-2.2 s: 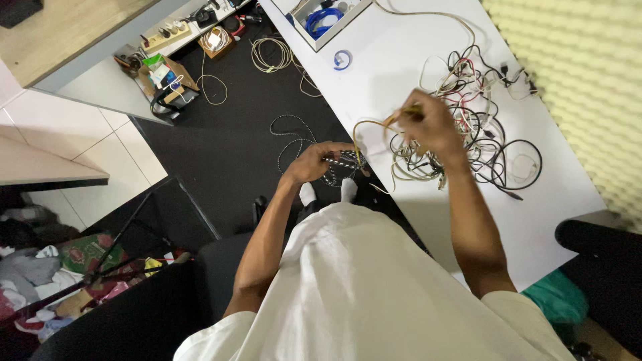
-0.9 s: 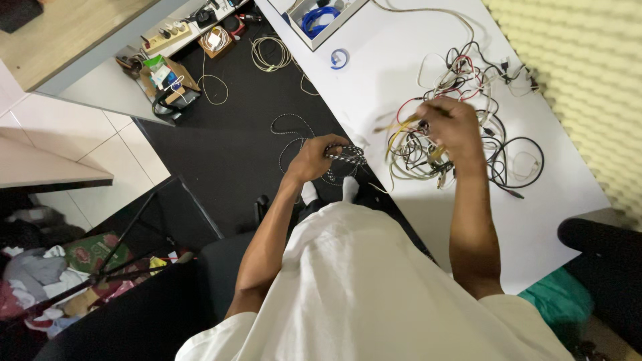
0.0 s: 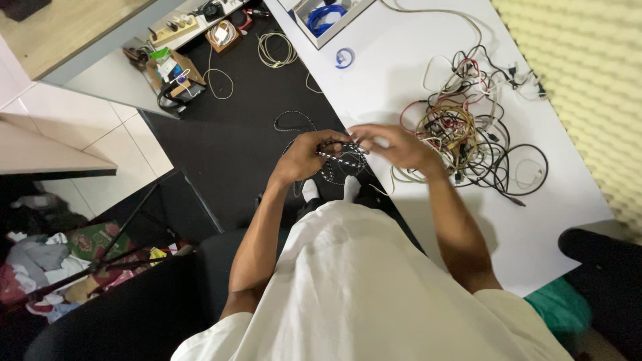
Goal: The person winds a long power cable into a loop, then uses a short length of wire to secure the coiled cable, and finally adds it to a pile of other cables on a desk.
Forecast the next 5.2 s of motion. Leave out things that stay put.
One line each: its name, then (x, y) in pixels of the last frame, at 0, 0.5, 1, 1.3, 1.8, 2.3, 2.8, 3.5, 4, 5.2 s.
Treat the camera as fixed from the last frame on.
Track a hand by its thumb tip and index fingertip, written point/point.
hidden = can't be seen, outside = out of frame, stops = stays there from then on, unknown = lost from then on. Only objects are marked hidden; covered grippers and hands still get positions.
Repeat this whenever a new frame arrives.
black and white braided cable: (339, 158) (319, 152) (318, 141) (315, 135) (316, 145) (312, 145) (314, 138) (303, 149) (323, 150) (315, 117)
left hand: (339, 148)/(347, 139) (302, 160)/(302, 149) (309, 160)/(306, 159) (320, 156)/(314, 157) (301, 141)/(299, 146) (300, 146)/(308, 134) (305, 145)/(290, 132) (295, 159)/(274, 158) (289, 127)/(275, 141) (276, 117)/(274, 123)
right hand: (364, 145)/(357, 135) (330, 129)/(330, 125) (326, 125)/(328, 125) (333, 133)/(328, 128) (335, 140)/(329, 135) (322, 146)/(317, 131) (331, 121)/(319, 102) (316, 152)/(308, 116) (323, 186)/(309, 180) (339, 126)/(342, 124)

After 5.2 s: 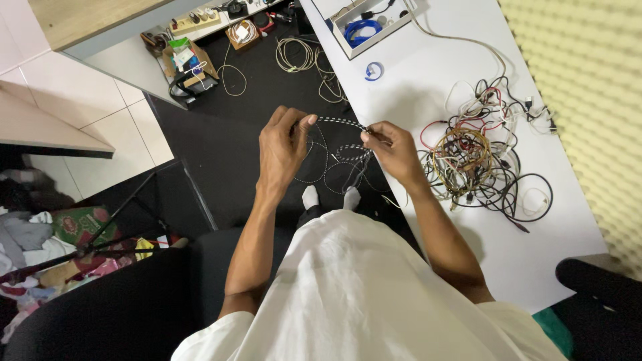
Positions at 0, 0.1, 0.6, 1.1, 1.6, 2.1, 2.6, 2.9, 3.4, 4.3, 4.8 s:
black and white braided cable: (346, 123) (347, 121) (356, 145) (352, 147) (376, 176) (359, 130) (359, 119) (351, 118) (337, 109) (359, 108) (342, 106)
left hand: (315, 115)/(308, 121) (311, 116)/(309, 118) (353, 133)/(350, 121) (352, 129)/(348, 128) (366, 144)/(366, 146) (319, 94)/(322, 100) (319, 117)/(317, 111) (295, 119)/(293, 118) (259, 102)/(271, 130) (344, 108)/(341, 103) (298, 99)/(296, 99)
right hand: (364, 137)/(365, 136) (367, 134)/(365, 134) (360, 133)/(360, 123) (365, 154)/(361, 143) (336, 156)/(336, 156) (365, 151)/(342, 167) (406, 134)/(392, 136) (413, 125)/(406, 136) (407, 112)/(400, 126) (380, 120)/(378, 137) (389, 121)/(381, 136)

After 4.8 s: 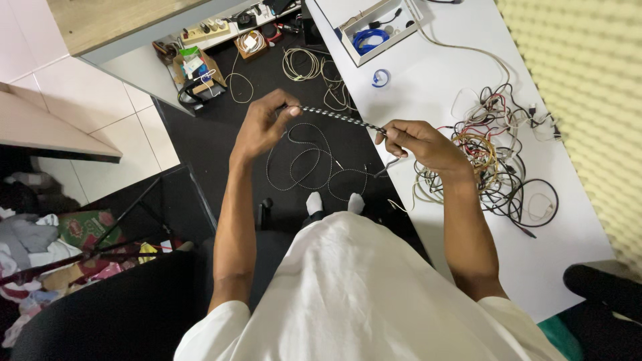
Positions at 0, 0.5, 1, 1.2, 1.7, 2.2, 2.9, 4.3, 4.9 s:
black and white braided cable: (341, 117) (331, 127) (347, 129) (353, 133) (354, 126) (333, 116) (332, 129) (329, 133) (313, 133)
left hand: (298, 110)/(296, 110) (284, 122)/(284, 124) (333, 125)/(333, 123) (343, 130)/(345, 126) (344, 122)/(342, 117) (297, 101)/(294, 98) (293, 137)/(292, 134) (299, 120)/(296, 121) (265, 123)/(266, 126)
right hand: (386, 133)/(379, 147) (386, 145)/(375, 146) (365, 140)/(355, 141) (362, 140)/(356, 145) (367, 139)/(357, 144) (372, 141)/(360, 146) (382, 141)/(370, 141) (363, 149)/(356, 152) (357, 152)/(354, 157)

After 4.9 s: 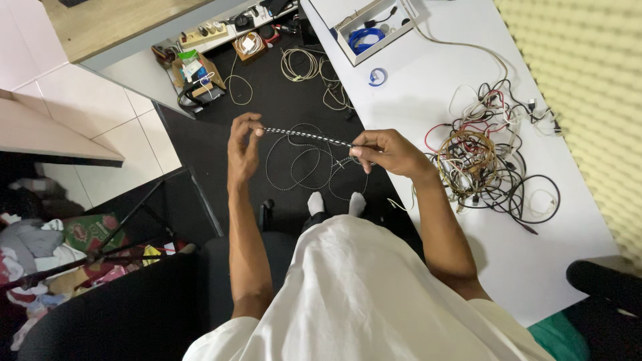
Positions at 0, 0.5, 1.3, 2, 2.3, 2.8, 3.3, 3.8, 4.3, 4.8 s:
black and white braided cable: (309, 135) (326, 142) (345, 137) (311, 136) (307, 144) (327, 151) (347, 155) (335, 144) (303, 132) (317, 133)
left hand: (262, 128)/(263, 131) (318, 156)/(311, 145) (328, 132)/(332, 129) (268, 124)/(270, 121) (261, 136)/(259, 133) (304, 157)/(309, 149) (346, 155)/(349, 150) (312, 132)/(316, 129) (247, 106)/(247, 105) (271, 131)/(277, 130)
right hand: (354, 152)/(351, 156) (348, 150)/(342, 154) (356, 151)/(347, 153) (355, 157)/(351, 161) (358, 159)/(350, 160) (360, 155)/(350, 152) (359, 163)/(351, 166) (361, 167)/(352, 168) (361, 165)/(351, 166) (366, 157)/(357, 159)

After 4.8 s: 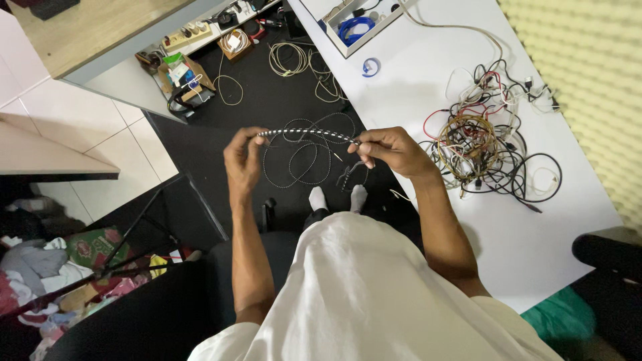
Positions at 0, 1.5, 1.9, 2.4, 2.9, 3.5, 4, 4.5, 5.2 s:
black and white braided cable: (307, 131) (320, 136) (303, 132) (316, 139) (335, 151) (335, 145) (310, 134) (325, 140) (339, 116)
left hand: (261, 136)/(267, 133) (280, 123)/(287, 124) (248, 122)/(251, 120) (281, 154)/(283, 145) (324, 157)/(328, 144) (318, 145)/(320, 140) (261, 131)/(263, 128) (301, 155)/(301, 148) (312, 121)/(315, 124)
right hand: (360, 149)/(352, 151) (352, 155)/(345, 157) (353, 154)/(347, 157) (357, 148)/(350, 149) (347, 155)/(340, 156) (356, 157)/(346, 156) (360, 153)/(352, 152) (353, 144)/(343, 143) (380, 124)/(363, 134)

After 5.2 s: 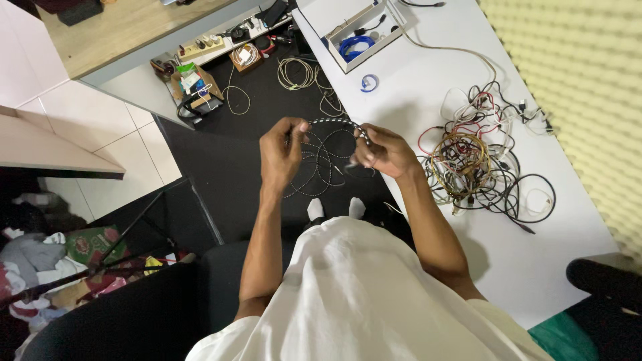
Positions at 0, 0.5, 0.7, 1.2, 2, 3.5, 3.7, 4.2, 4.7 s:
black and white braided cable: (333, 120) (325, 135) (331, 143) (331, 144) (331, 145) (329, 159) (331, 158) (327, 141) (328, 151)
left hand: (306, 124)/(309, 127) (299, 144)/(303, 137) (323, 149)/(327, 142) (314, 148)/(315, 148) (333, 151)/(337, 157) (312, 212)/(319, 222) (324, 209)/(331, 218) (328, 150)/(335, 152) (311, 174)/(318, 186)
right hand: (372, 130)/(356, 139) (363, 133)/(351, 136) (350, 137)/(343, 146) (353, 145)/(346, 153) (337, 143)/(334, 143) (337, 121)/(324, 121) (343, 117)/(329, 115) (333, 132)/(321, 131) (344, 133)/(333, 131)

